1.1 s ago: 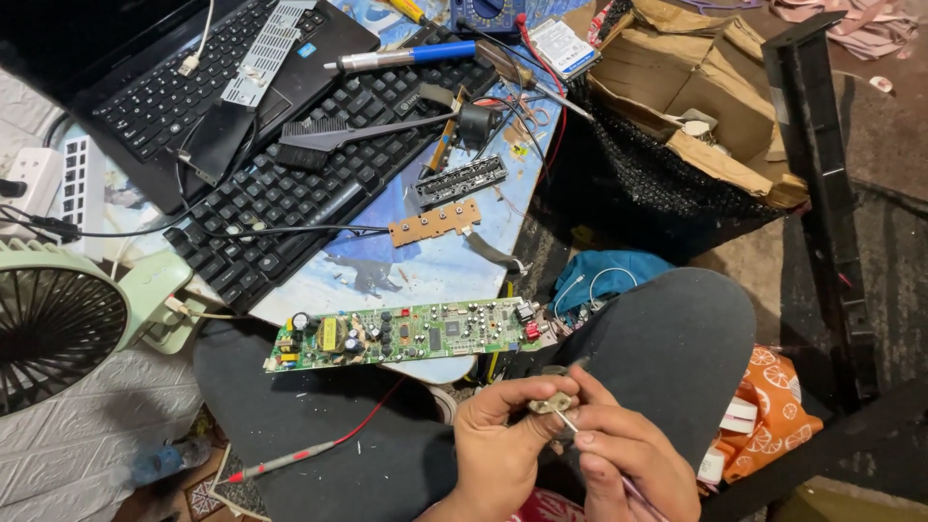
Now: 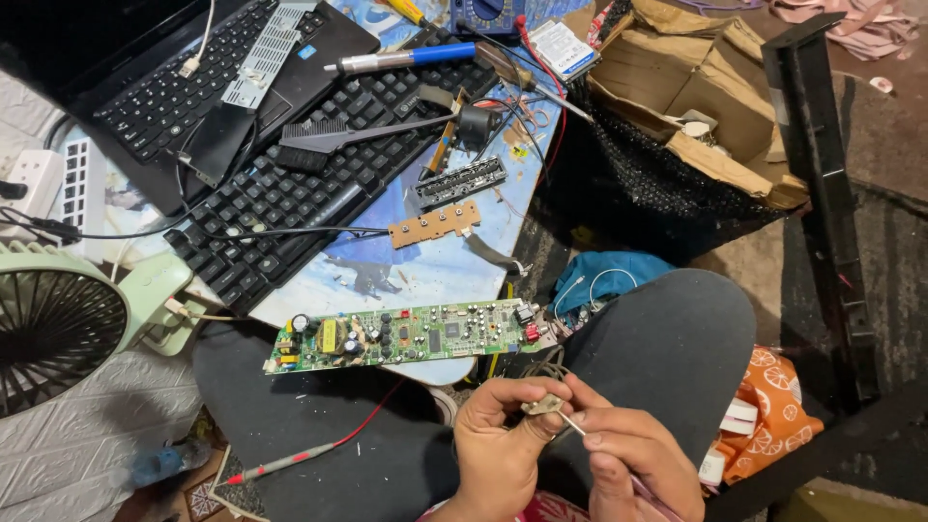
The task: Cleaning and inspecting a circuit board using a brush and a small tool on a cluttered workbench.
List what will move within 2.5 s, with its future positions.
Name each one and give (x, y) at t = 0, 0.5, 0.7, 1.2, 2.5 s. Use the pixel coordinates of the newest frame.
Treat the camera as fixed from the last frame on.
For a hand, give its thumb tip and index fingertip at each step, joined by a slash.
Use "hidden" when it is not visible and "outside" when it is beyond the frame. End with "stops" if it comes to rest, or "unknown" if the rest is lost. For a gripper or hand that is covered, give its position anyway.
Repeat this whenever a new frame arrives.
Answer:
thin metal tool with pink handle: (616, 465) (624, 458) (621, 464) (638, 465) (610, 465)
left hand: (561, 414)/(541, 398) (560, 413)/(541, 399) (554, 410)/(539, 393) (554, 410)/(550, 383) (535, 390)/(581, 395)

